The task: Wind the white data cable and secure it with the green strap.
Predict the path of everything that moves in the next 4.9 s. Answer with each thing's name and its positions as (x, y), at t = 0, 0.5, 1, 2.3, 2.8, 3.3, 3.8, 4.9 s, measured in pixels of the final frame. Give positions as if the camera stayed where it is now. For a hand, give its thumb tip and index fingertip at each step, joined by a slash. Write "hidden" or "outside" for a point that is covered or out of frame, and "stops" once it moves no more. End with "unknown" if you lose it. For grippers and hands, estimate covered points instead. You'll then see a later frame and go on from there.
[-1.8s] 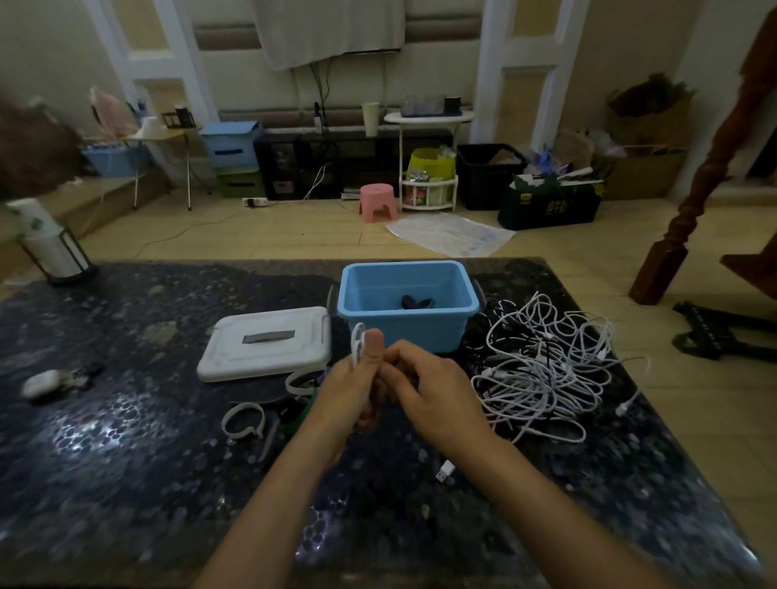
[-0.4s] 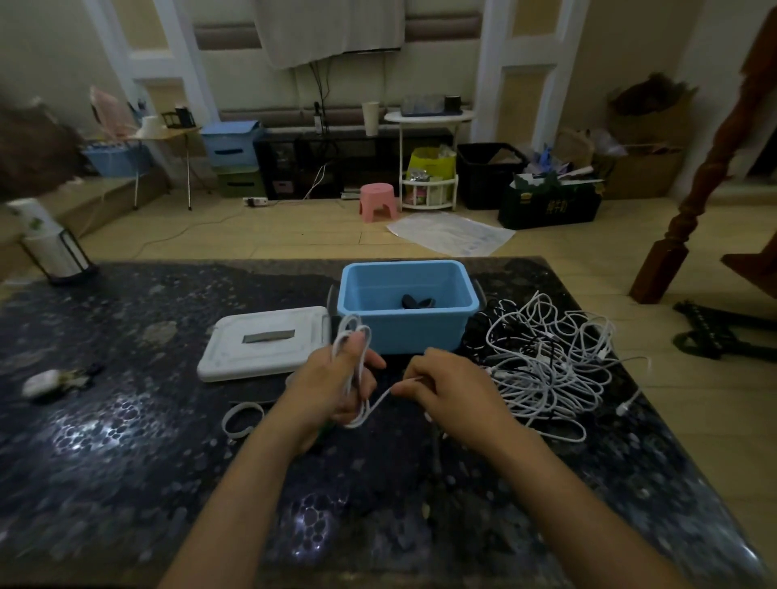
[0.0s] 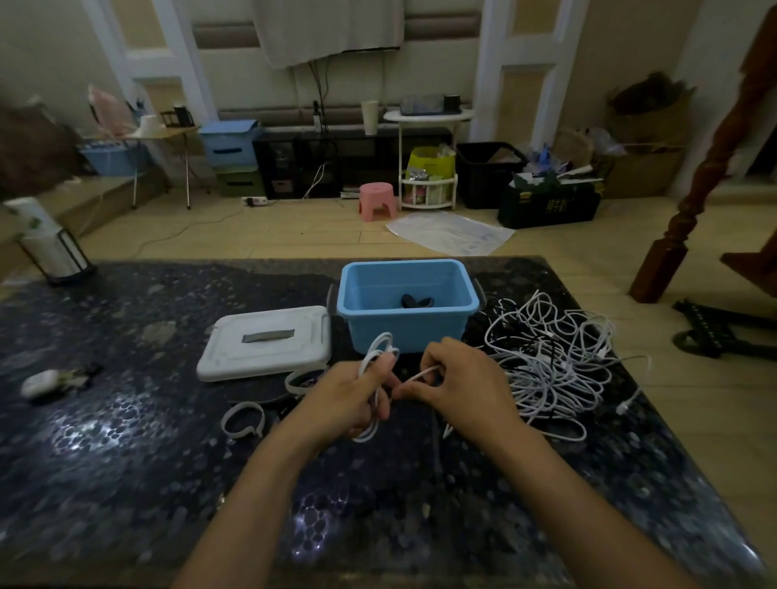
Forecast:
white data cable: (375, 386) (342, 360) (371, 358) (389, 385) (387, 389) (352, 367) (249, 384) (248, 398)
green strap: (298, 412) (298, 412) (298, 412) (298, 412) (298, 412) (298, 412) (298, 412) (281, 410)
left hand: (392, 348)/(399, 394) (351, 324)/(359, 363) (406, 350)/(396, 358) (396, 392)/(419, 384) (396, 394)/(420, 387) (364, 375)/(379, 384) (256, 383)/(258, 404) (259, 404)/(255, 418)
right hand: (390, 393)/(433, 381) (423, 345)/(420, 360) (378, 384)/(377, 384) (369, 372)/(403, 375) (378, 356)/(397, 368) (341, 355)/(356, 368) (344, 372)/(340, 369) (313, 401)/(301, 404)

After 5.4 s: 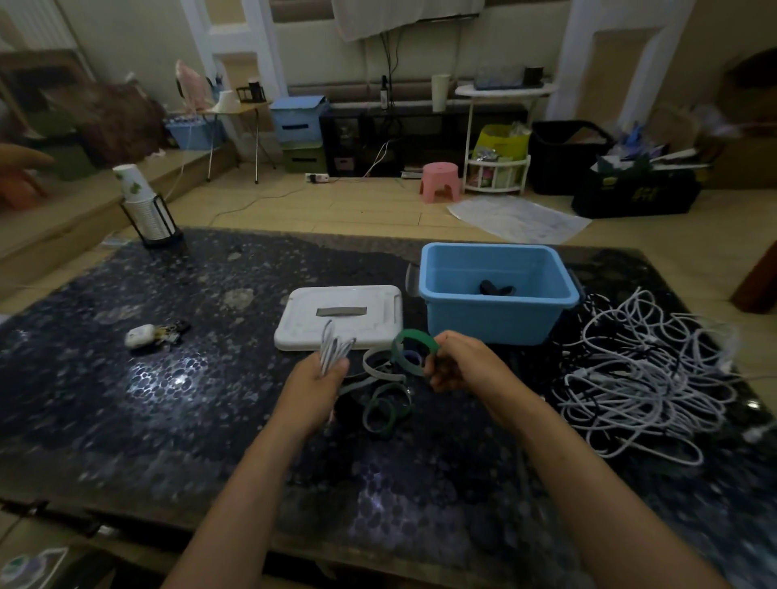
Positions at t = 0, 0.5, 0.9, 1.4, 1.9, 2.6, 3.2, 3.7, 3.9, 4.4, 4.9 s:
white data cable: (331, 356) (418, 335) (483, 327) (471, 341) (471, 337) (487, 355) (486, 338) (521, 380) (521, 402) (527, 408) (522, 430)
green strap: (413, 349) (483, 386) (558, 394) (534, 393) (478, 354) (516, 412) (492, 354) (508, 390) (514, 382) (519, 382) (518, 396)
left hand: (342, 356)/(346, 372) (427, 333)/(431, 348) (495, 335)/(493, 351) (483, 349)/(484, 362) (486, 365)/(490, 381) (485, 338)/(512, 360) (484, 321)/(483, 336) (517, 362)/(503, 380) (522, 379)/(503, 391) (529, 383)/(506, 389) (524, 404)/(511, 406)
right hand: (439, 350)/(427, 360) (495, 349)/(478, 350) (544, 348)/(536, 348) (537, 329)/(535, 347) (488, 362)/(488, 353) (492, 354)/(529, 357) (501, 371)/(512, 370) (546, 350)/(514, 366) (519, 360)/(505, 372) (514, 375)/(513, 365) (510, 377)/(517, 381)

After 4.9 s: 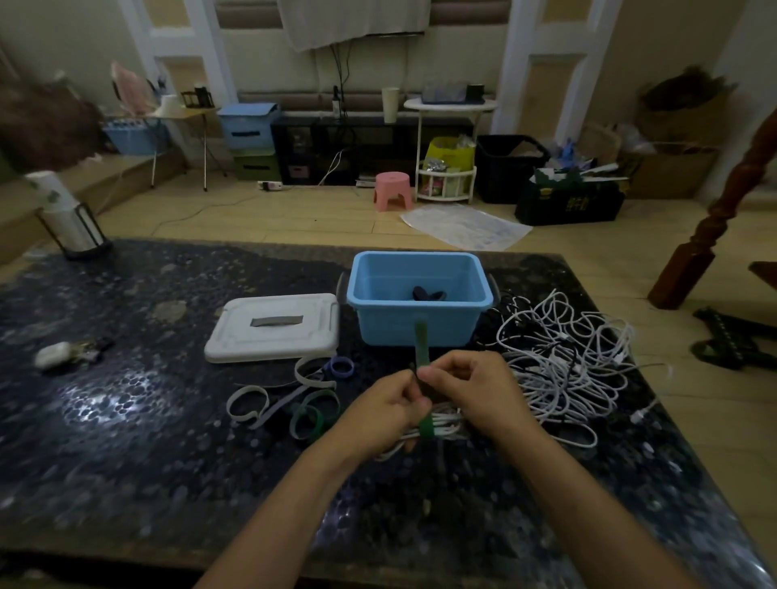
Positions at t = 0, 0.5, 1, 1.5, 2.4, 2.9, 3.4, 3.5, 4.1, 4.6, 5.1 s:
white data cable: (430, 426) (418, 431) (395, 407) (392, 410) (421, 397) (408, 398) (403, 398) (406, 398) (419, 386) (412, 391) (412, 395)
green strap: (424, 395) (418, 394) (402, 382) (416, 377) (431, 387) (400, 389) (401, 383) (403, 383) (411, 370) (418, 387) (420, 389)
left hand: (432, 401)/(421, 405) (433, 401)/(444, 389) (403, 387)/(412, 380) (403, 370)/(398, 389) (418, 383)/(418, 394) (405, 380)/(404, 384) (399, 378)/(393, 382) (401, 378)/(396, 380) (410, 377)/(412, 381) (413, 384)/(423, 372) (407, 377)/(420, 371)
right hand: (418, 377)/(422, 381) (411, 377)/(413, 381) (402, 417)/(405, 385) (402, 403)/(412, 390) (412, 410)/(431, 403) (408, 420)/(413, 375) (403, 410)/(402, 381) (404, 409)/(403, 382) (410, 394)/(415, 386) (422, 380)/(420, 378) (424, 370)/(421, 375)

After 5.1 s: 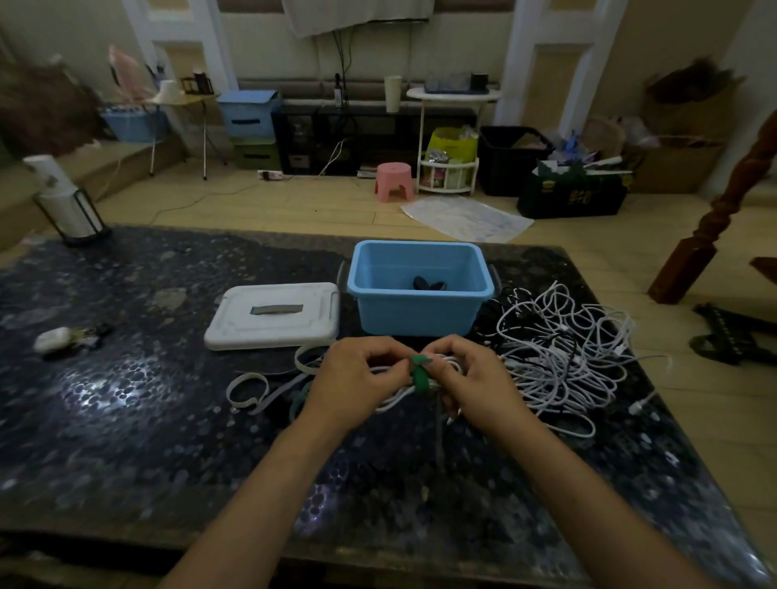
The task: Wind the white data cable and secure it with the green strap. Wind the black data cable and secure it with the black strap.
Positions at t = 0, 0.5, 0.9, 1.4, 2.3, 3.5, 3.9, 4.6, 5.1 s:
white data cable: (413, 381) (416, 382) (411, 378) (405, 387) (401, 366) (394, 362) stops
green strap: (420, 375) (424, 380) (418, 375) (412, 379) (401, 358) (392, 351) stops
loose white cable: hidden hidden hidden hidden (476, 409) (461, 420) (464, 361) (449, 349) (443, 352)
black data cable: hidden hidden hidden hidden (518, 321) (518, 321) (518, 321) (518, 321) (502, 357)
left hand: (408, 364)/(421, 358) (415, 364)/(424, 369) (430, 381)/(419, 371) (429, 397)/(404, 373) (397, 350)/(384, 345) (411, 404)/(416, 388) (445, 392)/(449, 364) (401, 320)/(415, 335) (398, 329)/(415, 326)
right hand: (424, 357)/(422, 362) (426, 356)/(422, 365) (421, 355)/(421, 365) (413, 362)/(414, 371) (468, 341)/(461, 345) (456, 421)/(455, 416) (466, 351)/(452, 347) (475, 404)/(472, 401) (502, 348)/(493, 345)

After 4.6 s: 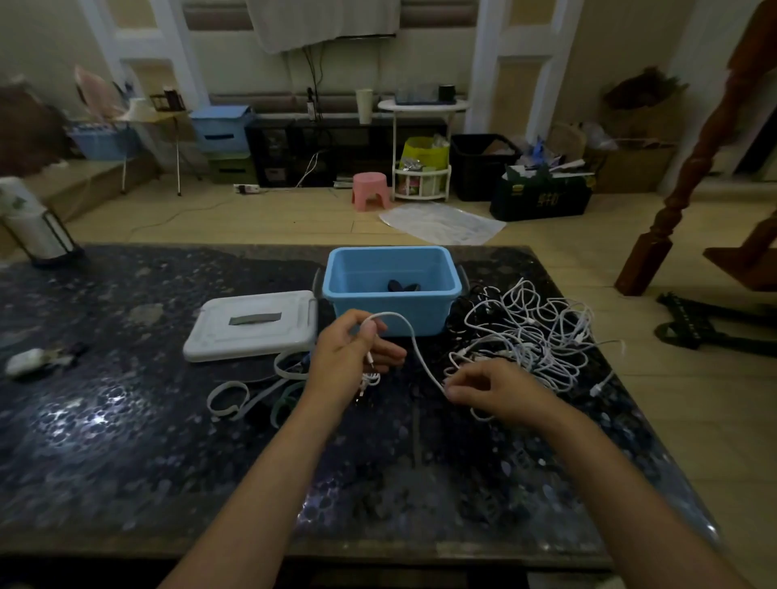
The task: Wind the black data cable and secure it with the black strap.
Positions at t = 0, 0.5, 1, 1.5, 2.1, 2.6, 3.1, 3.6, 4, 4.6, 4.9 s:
loose white cable: (415, 344) (408, 345) (430, 415) (406, 409) stops
black data cable: (474, 318) (465, 348) (436, 302) (407, 318) (382, 314) (347, 342) (320, 303) (379, 335) (353, 320) (337, 316) (333, 310)
left hand: (370, 320)/(385, 333) (369, 329)/(385, 325) (412, 367)/(415, 367) (388, 317)/(416, 325) (355, 326)/(368, 334) (328, 298)/(360, 340) (316, 301)/(339, 332) (365, 333)/(369, 374) (334, 321)/(337, 350) (336, 312)/(370, 342) (326, 307)/(356, 339)
right hand: (445, 395)/(442, 393) (468, 341)/(459, 339) (472, 282)/(469, 271) (400, 375)/(393, 342) (414, 348)/(416, 364) (389, 371)/(403, 384) (420, 347)/(424, 361) (404, 320)/(420, 341) (409, 324)/(405, 342) (360, 353)/(368, 365) (341, 385)/(349, 392)

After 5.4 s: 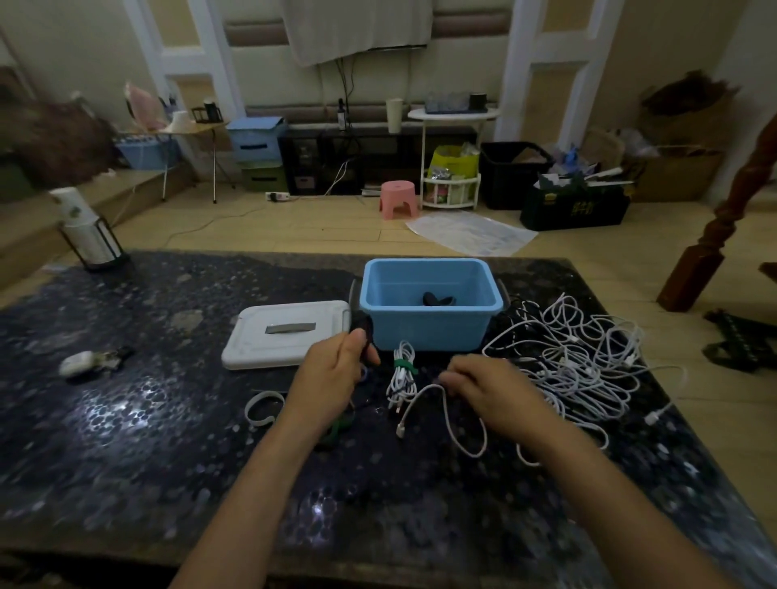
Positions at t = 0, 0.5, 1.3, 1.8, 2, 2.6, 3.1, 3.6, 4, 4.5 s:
black data cable: (363, 333) (410, 354) (392, 335) (357, 329) (364, 337) (407, 350) (398, 340) (386, 335) (404, 320) (413, 323)
left hand: (356, 327)/(373, 362) (402, 356)/(406, 398) (395, 332)/(414, 359) (353, 317)/(378, 343) (360, 317)/(383, 348) (399, 350)/(403, 385) (383, 334)/(406, 374) (390, 332)/(410, 343) (398, 313)/(425, 332) (403, 316)/(432, 347)
right hand: (438, 375)/(451, 392) (443, 335)/(441, 362) (403, 368)/(407, 377) (372, 405)/(383, 420) (396, 406)/(416, 422) (441, 340)/(446, 359) (425, 352)/(426, 370) (388, 361)/(382, 374) (408, 370)/(404, 357) (415, 383)/(415, 383)

